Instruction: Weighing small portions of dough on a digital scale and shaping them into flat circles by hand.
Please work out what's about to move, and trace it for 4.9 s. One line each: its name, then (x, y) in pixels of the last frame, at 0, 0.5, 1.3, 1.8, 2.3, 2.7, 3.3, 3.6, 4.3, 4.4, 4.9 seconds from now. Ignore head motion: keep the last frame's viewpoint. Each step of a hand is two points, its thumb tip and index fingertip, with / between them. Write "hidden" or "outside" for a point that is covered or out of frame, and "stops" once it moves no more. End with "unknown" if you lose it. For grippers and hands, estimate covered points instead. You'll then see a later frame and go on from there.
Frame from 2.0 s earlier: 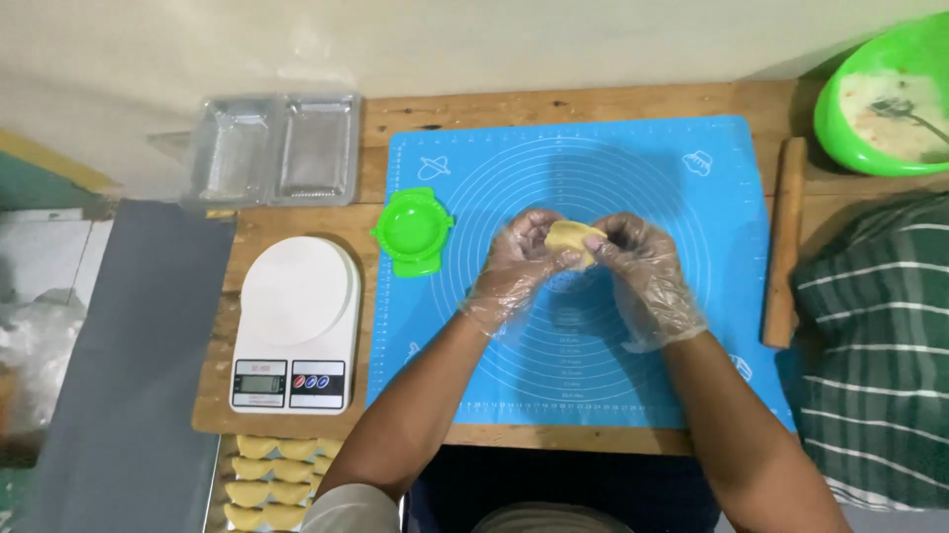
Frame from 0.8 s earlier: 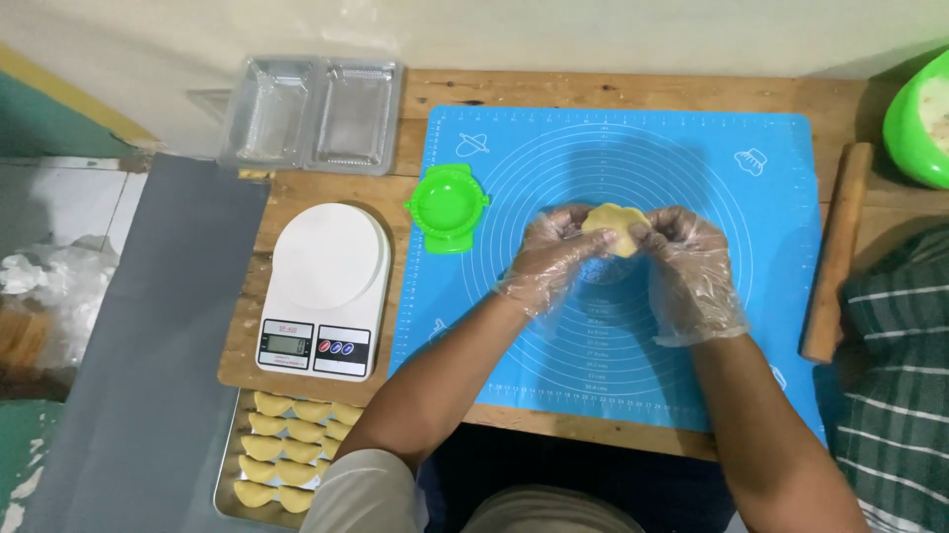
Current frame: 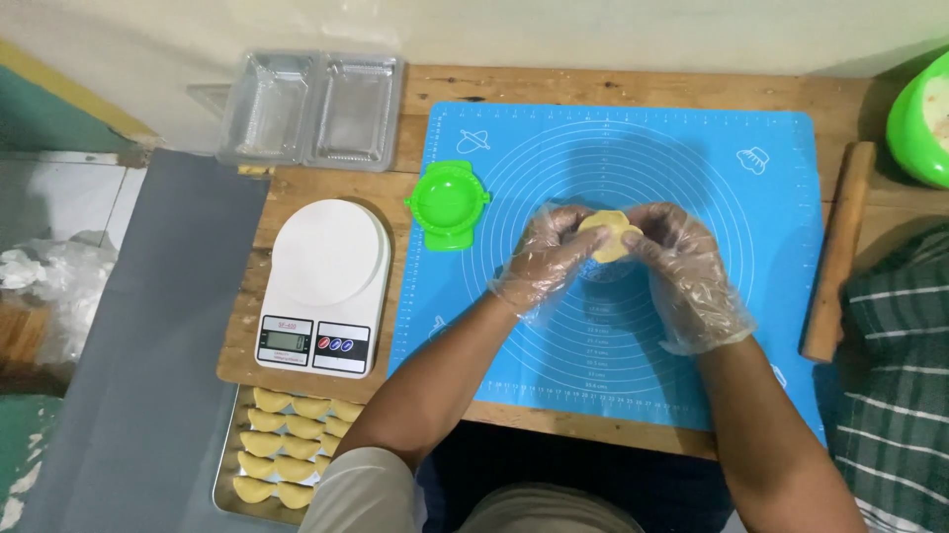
left hand: (618, 226)/(617, 222) (633, 223)/(631, 221) (624, 238)/(614, 207) (612, 227)/(606, 190) (611, 234)/(596, 205) (616, 227)/(609, 203) (614, 223)/(610, 208) (621, 228)/(618, 214) (610, 219)/(610, 216) (604, 214)/(610, 212) (613, 225)/(603, 186)
right hand: (606, 232)/(613, 218) (609, 228)/(615, 225) (629, 225)/(637, 211) (617, 230)/(628, 224) (605, 231)/(619, 218) (621, 227)/(627, 222) (617, 230)/(627, 230) (610, 229)/(621, 224) (614, 231)/(618, 230) (607, 229)/(610, 224) (613, 227)/(622, 225)

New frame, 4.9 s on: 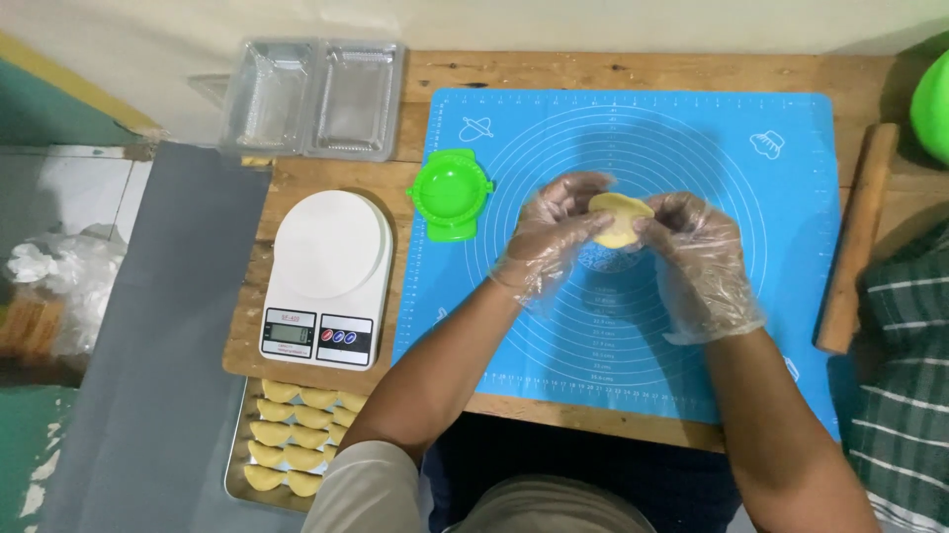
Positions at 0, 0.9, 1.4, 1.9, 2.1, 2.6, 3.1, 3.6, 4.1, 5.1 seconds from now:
left hand: (618, 214)/(608, 173) (619, 220)/(614, 192) (611, 211)/(602, 191) (619, 216)/(622, 214) (622, 208)/(623, 207) (621, 223)/(614, 191) (619, 229)/(612, 196) (624, 233)/(623, 208) (622, 225)/(612, 199) (628, 215)/(626, 210)

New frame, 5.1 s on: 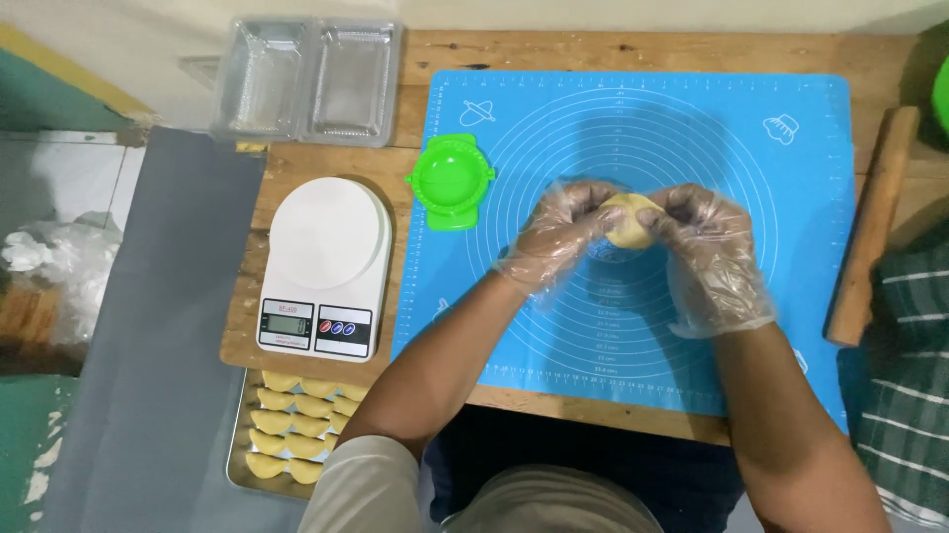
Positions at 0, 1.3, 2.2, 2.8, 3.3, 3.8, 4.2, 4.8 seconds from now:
left hand: (637, 203)/(635, 198) (625, 197)/(613, 179) (631, 206)/(620, 156) (631, 199)/(621, 177) (624, 206)/(623, 198) (630, 199)/(624, 175) (621, 190)/(618, 177) (622, 205)/(624, 197)

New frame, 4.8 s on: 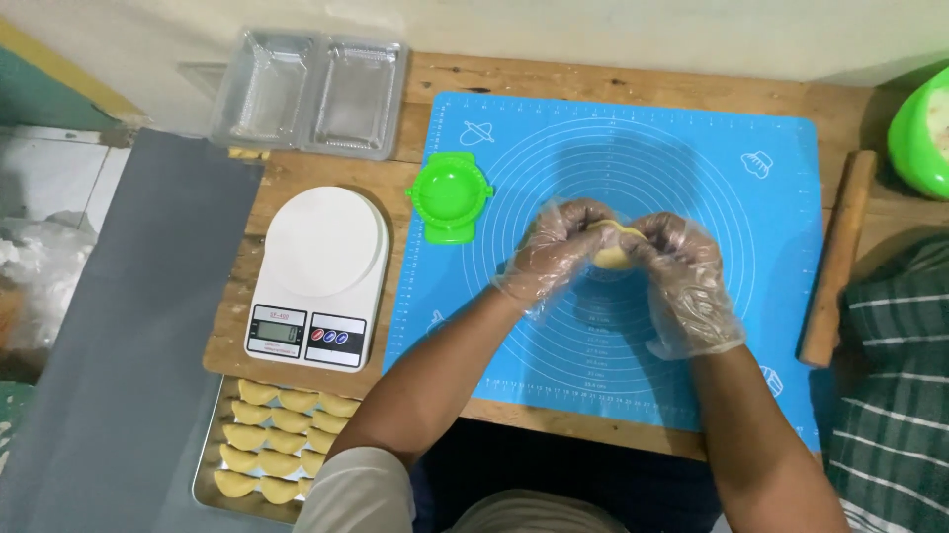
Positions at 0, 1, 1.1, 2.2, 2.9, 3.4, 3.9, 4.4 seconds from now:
flat yellow dough piece: (612, 246) (628, 228) (627, 229) (630, 223) (630, 240) (621, 226) stops
left hand: (616, 226)/(617, 218) (633, 238)/(625, 200) (630, 236)/(620, 197) (620, 229)/(609, 200) (627, 237)/(620, 212) (618, 224)/(608, 203) (626, 225)/(623, 210) (628, 227)/(623, 203)
right hand: (623, 236)/(628, 231) (645, 210)/(648, 212) (628, 214)/(639, 210) (638, 222)/(646, 219) (632, 221)/(640, 209) (608, 240)/(627, 218) (620, 223)/(626, 218) (626, 220)/(634, 219)

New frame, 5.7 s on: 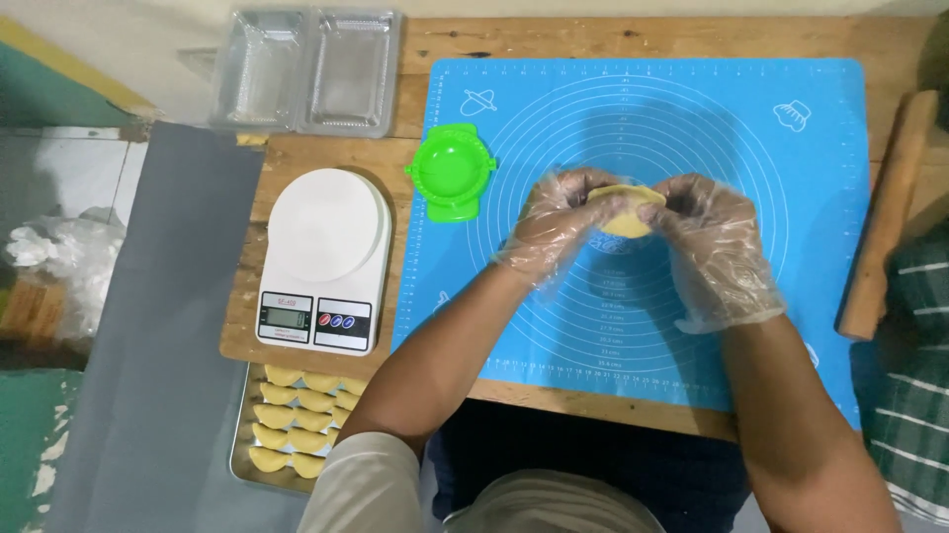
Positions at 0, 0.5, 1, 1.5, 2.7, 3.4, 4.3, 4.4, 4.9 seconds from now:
flat yellow dough piece: (627, 210) (625, 208) (631, 212) (632, 208) (647, 210) (640, 217) (649, 195) (654, 192) (658, 188)
left hand: (635, 199)/(630, 184) (631, 195)/(626, 182) (621, 196)/(633, 192) (616, 196)/(629, 192) (631, 196)/(644, 179) (619, 199)/(618, 188) stops
right hand: (634, 210)/(644, 200) (638, 208)/(648, 195) (651, 199)/(663, 175) (664, 192)/(657, 188) (659, 194)/(665, 181) (656, 191)/(661, 187) (653, 195)/(668, 181) (656, 198)/(671, 180) (663, 192)/(679, 172)

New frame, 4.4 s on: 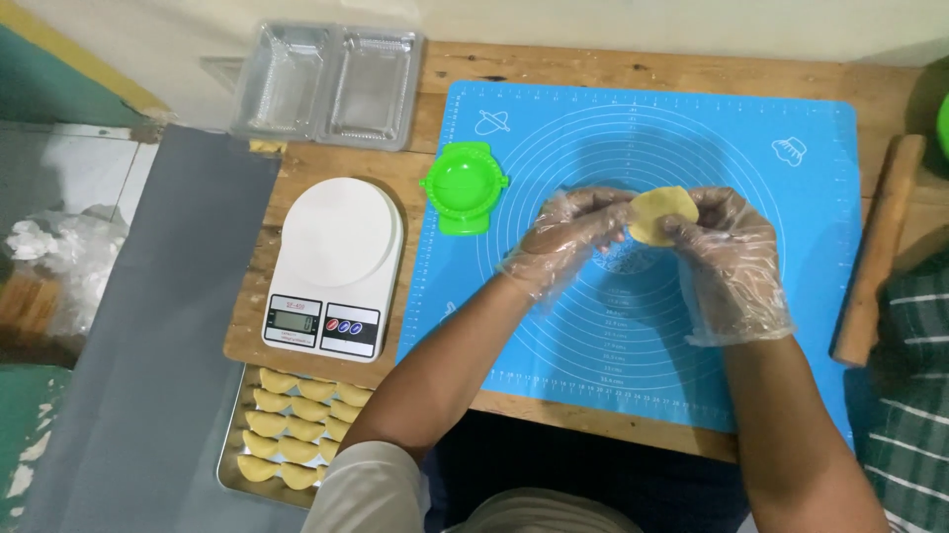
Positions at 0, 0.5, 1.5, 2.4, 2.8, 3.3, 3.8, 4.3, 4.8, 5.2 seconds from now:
flat yellow dough piece: (663, 215) (666, 211) (666, 209) (646, 221) (636, 227) (638, 232) (633, 223) (635, 237) (640, 241) (638, 228)
left hand: (625, 213)/(635, 201) (628, 215)/(632, 206) (642, 217)/(634, 201) (640, 219)/(632, 201) (638, 213)/(633, 200) (634, 202)/(630, 197) (623, 203)/(621, 203) (642, 210)/(640, 212) (646, 211)/(649, 221) (636, 206)/(641, 211)
right hand: (665, 220)/(679, 204) (672, 214)/(687, 197) (635, 224)/(676, 198) (656, 209)/(664, 208) (630, 226)/(645, 214) (634, 218)/(646, 209) (630, 230)/(651, 214) (645, 213)/(643, 218) (636, 220)/(637, 218) (656, 205)/(643, 204)

